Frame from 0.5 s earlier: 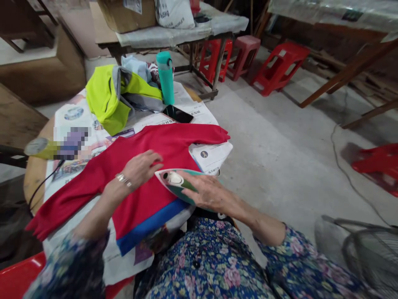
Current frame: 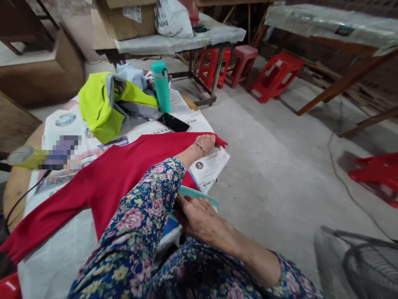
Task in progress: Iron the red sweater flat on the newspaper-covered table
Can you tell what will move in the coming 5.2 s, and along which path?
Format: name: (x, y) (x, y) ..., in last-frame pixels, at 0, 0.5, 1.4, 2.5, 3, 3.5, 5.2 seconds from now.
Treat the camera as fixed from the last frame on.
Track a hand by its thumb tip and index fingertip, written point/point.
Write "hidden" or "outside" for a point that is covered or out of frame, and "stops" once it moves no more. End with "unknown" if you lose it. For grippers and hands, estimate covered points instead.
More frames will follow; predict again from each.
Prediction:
green and white iron: (190, 201) (178, 201) (184, 181) (208, 163) (196, 167) (206, 164) (127, 199)
red sweater with blue hem: (132, 174) (142, 192) stops
left hand: (212, 144)/(211, 143) (177, 144)/(180, 143) (180, 218)/(184, 211) (190, 227)/(186, 211) (191, 227)/(186, 212) (194, 227)/(190, 212) (108, 195)/(123, 194)
right hand: (174, 212)/(169, 199) (174, 213)/(167, 190) (179, 174)/(172, 153) (206, 149)/(205, 136) (190, 156)/(185, 142) (200, 154)/(203, 139) (111, 203)/(108, 179)

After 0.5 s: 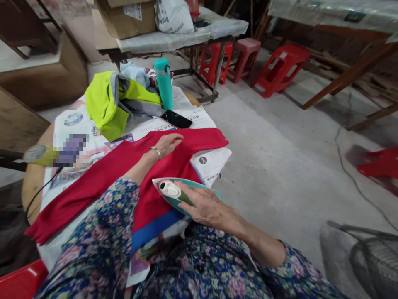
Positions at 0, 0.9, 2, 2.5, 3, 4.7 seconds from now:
green and white iron: (182, 194) (187, 175) (211, 158) (199, 161) (209, 159) (134, 193)
left hand: (180, 140)/(183, 139) (185, 211)/(188, 205) (194, 219)/(190, 205) (196, 220)/(190, 205) (198, 220)/(194, 205) (116, 188)/(129, 188)
right hand: (179, 205)/(172, 184) (182, 168)/(176, 148) (208, 144)/(207, 132) (193, 151)/(188, 137) (202, 149)/(205, 135) (119, 196)/(115, 174)

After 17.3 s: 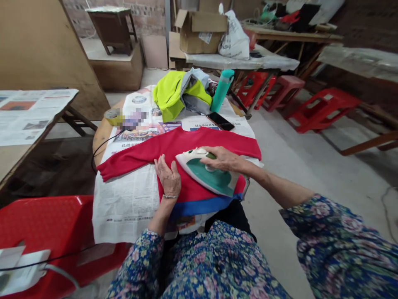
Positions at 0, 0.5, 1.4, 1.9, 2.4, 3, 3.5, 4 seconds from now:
green and white iron: (207, 171) (212, 161) (221, 154) (218, 193) (215, 149) (215, 202) (237, 166) (225, 150)
left hand: (170, 163)/(161, 154) (176, 170)/(167, 160) (160, 181)/(163, 165) (159, 182)/(163, 166) (160, 182)/(164, 166) (160, 180)/(163, 164) (187, 176)/(189, 167) (184, 187)/(172, 173)
right hand: (199, 161)/(194, 155) (202, 148)/(202, 142) (210, 141)/(208, 138) (211, 188)/(201, 175) (204, 133)/(204, 135) (210, 203)/(196, 187) (227, 154)/(225, 142) (218, 137)/(216, 132)

